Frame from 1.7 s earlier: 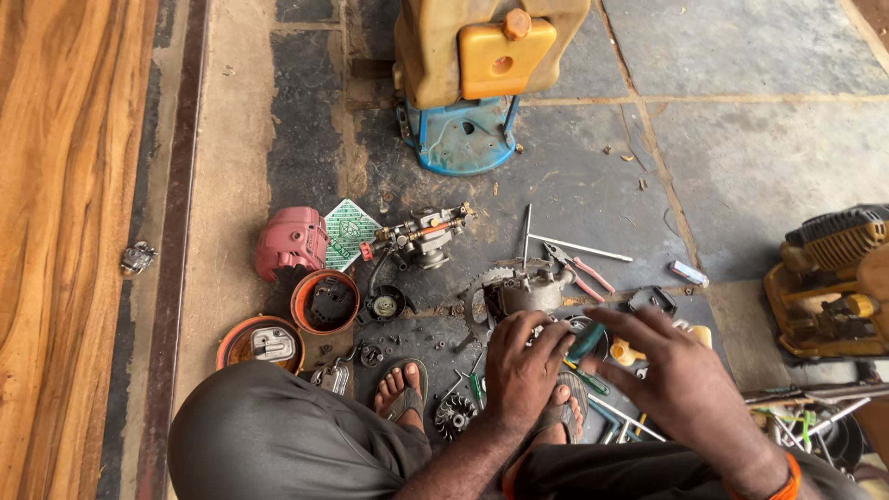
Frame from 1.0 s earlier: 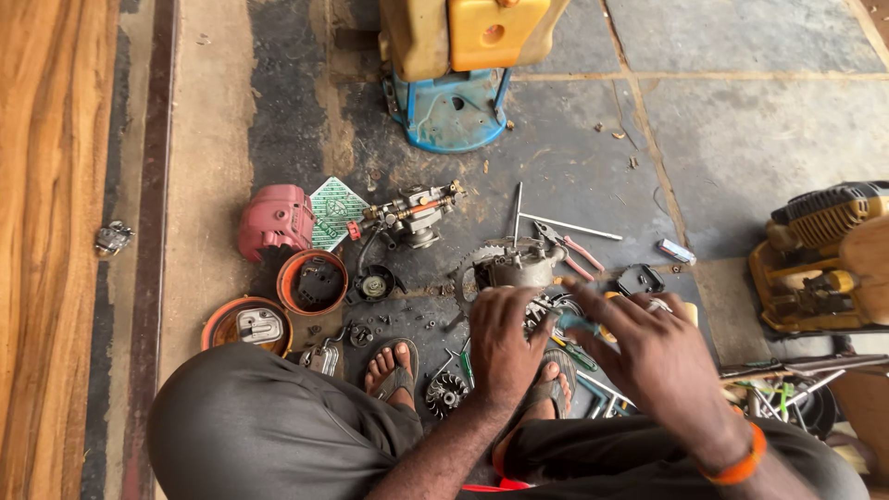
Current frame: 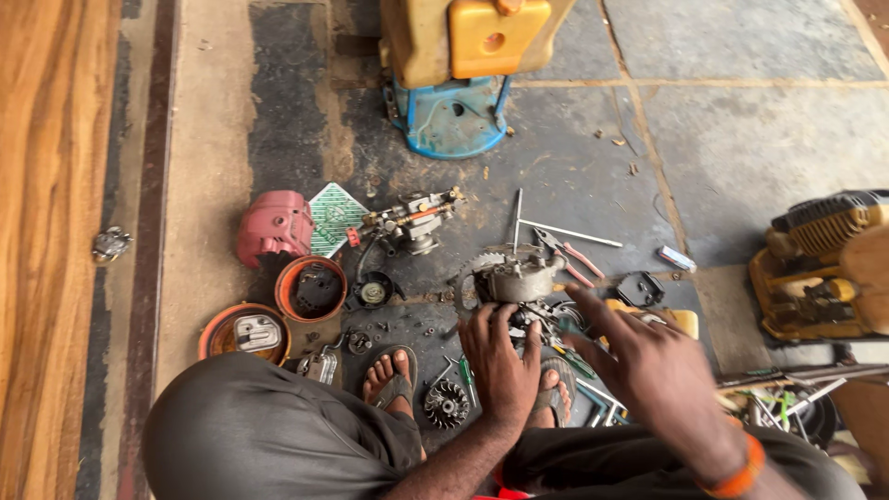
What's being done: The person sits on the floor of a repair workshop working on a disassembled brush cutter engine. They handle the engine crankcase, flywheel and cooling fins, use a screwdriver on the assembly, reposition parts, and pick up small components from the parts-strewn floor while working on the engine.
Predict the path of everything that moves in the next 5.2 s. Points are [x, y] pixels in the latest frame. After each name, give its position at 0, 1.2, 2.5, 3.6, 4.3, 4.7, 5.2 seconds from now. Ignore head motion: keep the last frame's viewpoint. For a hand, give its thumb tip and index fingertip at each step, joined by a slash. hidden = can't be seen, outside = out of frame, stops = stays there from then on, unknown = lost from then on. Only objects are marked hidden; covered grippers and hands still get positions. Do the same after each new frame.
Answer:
left hand: [538, 326]/[511, 307] [535, 324]/[507, 308] [536, 327]/[508, 308] [553, 327]/[505, 308] [573, 344]/[488, 290] stops
right hand: [568, 345]/[575, 282] [566, 327]/[580, 275] [568, 353]/[566, 284] [577, 333]/[580, 290] [584, 375]/[578, 297] [571, 375]/[579, 288] [576, 365]/[581, 282]

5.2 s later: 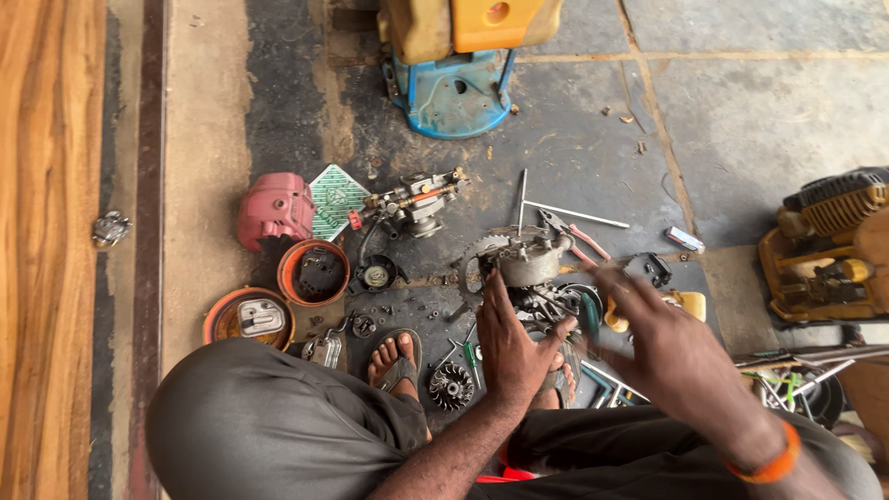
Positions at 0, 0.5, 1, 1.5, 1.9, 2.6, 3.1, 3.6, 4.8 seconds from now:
teal T-handle screwdriver: [586, 318] [578, 321] [560, 318] [566, 311] [578, 298] [589, 306] [579, 333] [579, 334] [580, 307]
left hand: [577, 323]/[493, 273] [574, 328]/[491, 259] [557, 339]/[522, 236] [543, 348]/[531, 250] [548, 343]/[531, 246] [551, 345]/[535, 242] [551, 345]/[531, 246] [552, 345]/[532, 247] [549, 353]/[535, 250]
right hand: [582, 348]/[588, 264] [579, 338]/[586, 276] [548, 335]/[532, 312] [535, 314]/[550, 306] [560, 283]/[572, 285] [576, 321]/[576, 296] [607, 338]/[560, 306] [605, 339]/[559, 306] [559, 311]/[584, 297]

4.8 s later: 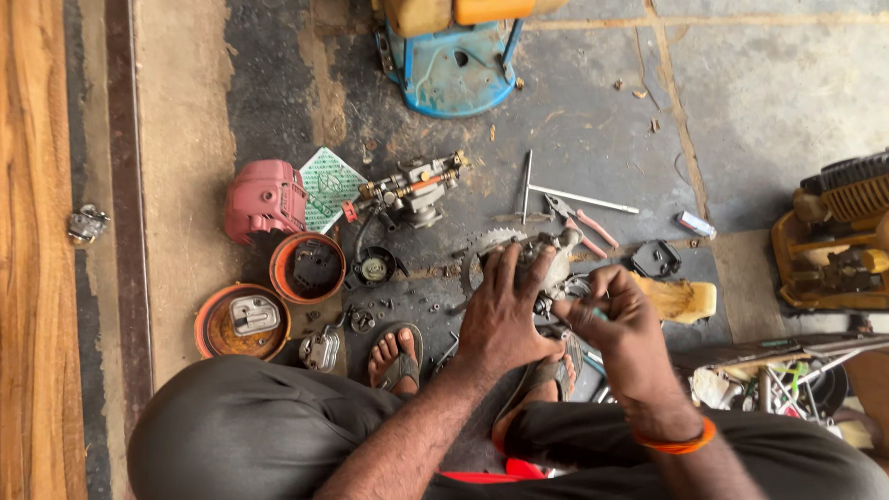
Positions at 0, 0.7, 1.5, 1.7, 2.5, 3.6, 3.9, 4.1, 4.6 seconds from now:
teal T-handle screwdriver: [590, 308] [606, 320] [600, 347] [598, 351] [590, 355] [627, 320] [617, 317] [618, 316] [602, 320]
right hand: [568, 311]/[595, 298] [592, 323]/[584, 296] [617, 357]/[586, 319] [609, 359]/[580, 323] [555, 364]/[569, 349] [606, 326]/[614, 315] [614, 316]/[602, 290] [614, 319]/[603, 290] [601, 314]/[577, 283]

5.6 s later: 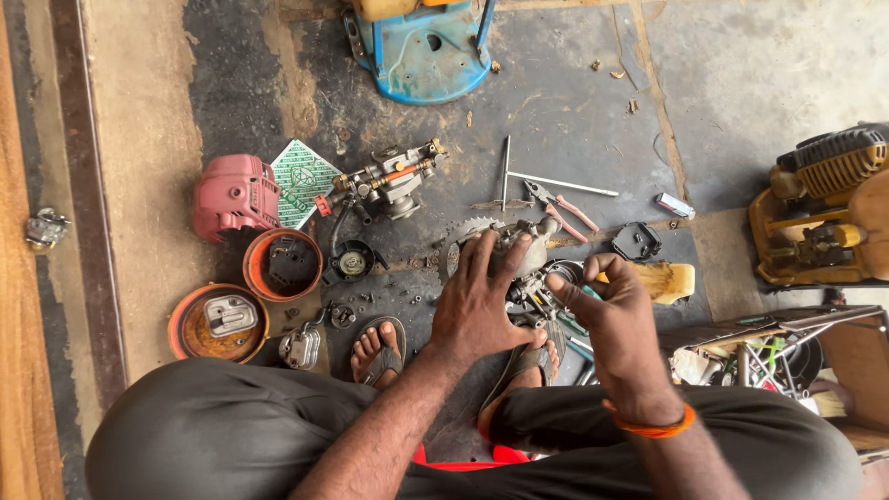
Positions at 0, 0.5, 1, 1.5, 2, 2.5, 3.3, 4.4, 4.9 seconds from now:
teal T-handle screwdriver: [586, 292] [581, 280] [575, 290] [616, 289] [615, 290] [589, 309] [581, 306] [588, 298] [594, 301]
grey metal engine crankcase: [513, 261] [509, 254] [508, 253] [508, 252] [508, 252] [508, 247] [500, 245] stops
left hand: [539, 338]/[520, 237] [531, 316]/[513, 219] [514, 322]/[515, 216] [529, 325]/[513, 218] [531, 330]/[513, 221] [551, 303]/[530, 216] [549, 297]/[549, 275] [556, 296]/[547, 271] [547, 293]/[555, 275]
right hand: [557, 284]/[587, 279] [588, 298]/[579, 259] [589, 304]/[573, 269] [618, 302]/[633, 290] [616, 303]/[631, 292] [607, 317]/[589, 267] [571, 308]/[582, 247] [586, 309]/[594, 261] [605, 323]/[618, 258]

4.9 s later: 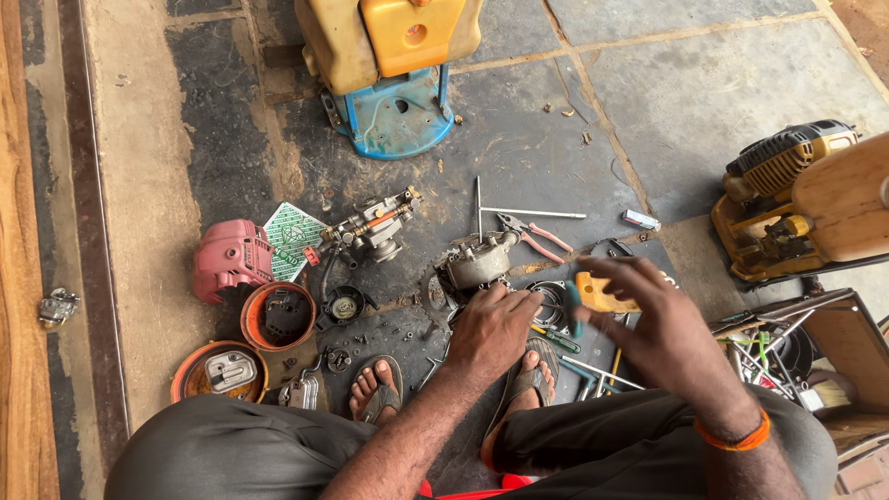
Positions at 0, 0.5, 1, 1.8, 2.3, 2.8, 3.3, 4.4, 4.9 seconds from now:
left hand: [529, 311]/[534, 293] [545, 322]/[531, 294] [533, 314]/[537, 296] [537, 316]/[538, 297] [542, 315]/[536, 302] [534, 314]/[540, 297] [543, 313]/[540, 294] [535, 314]/[520, 300] [530, 318]/[514, 289]
right hand: [576, 323]/[578, 263] [562, 319]/[564, 271] [573, 350]/[563, 278] [562, 349]/[551, 283] [549, 322]/[563, 270] [566, 349]/[541, 295] [570, 332]/[556, 291] [566, 299]/[562, 276] [559, 326]/[565, 275]

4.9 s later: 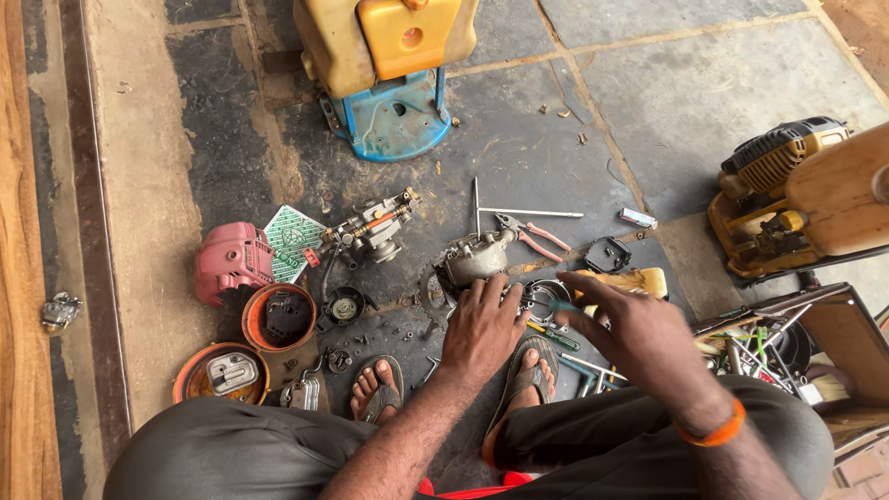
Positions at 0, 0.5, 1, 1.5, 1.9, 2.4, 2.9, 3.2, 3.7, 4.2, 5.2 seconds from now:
left hand: [529, 316]/[513, 287] [526, 316]/[507, 294] [518, 314]/[504, 299] [520, 315]/[503, 294] [517, 314]/[502, 297] [519, 319]/[503, 293] [521, 317]/[504, 295] [518, 318]/[503, 296] [521, 315]/[505, 295] [546, 311]/[527, 292] [539, 309]/[537, 295]
right hand: [558, 322]/[563, 271] [562, 347]/[552, 280] [573, 362]/[555, 276] [560, 311]/[562, 273] [565, 321]/[570, 280] [559, 334]/[556, 271] [565, 345]/[548, 284] [559, 305]/[552, 276] [561, 327]/[555, 281] [556, 353]/[549, 277] [542, 317]/[540, 260]

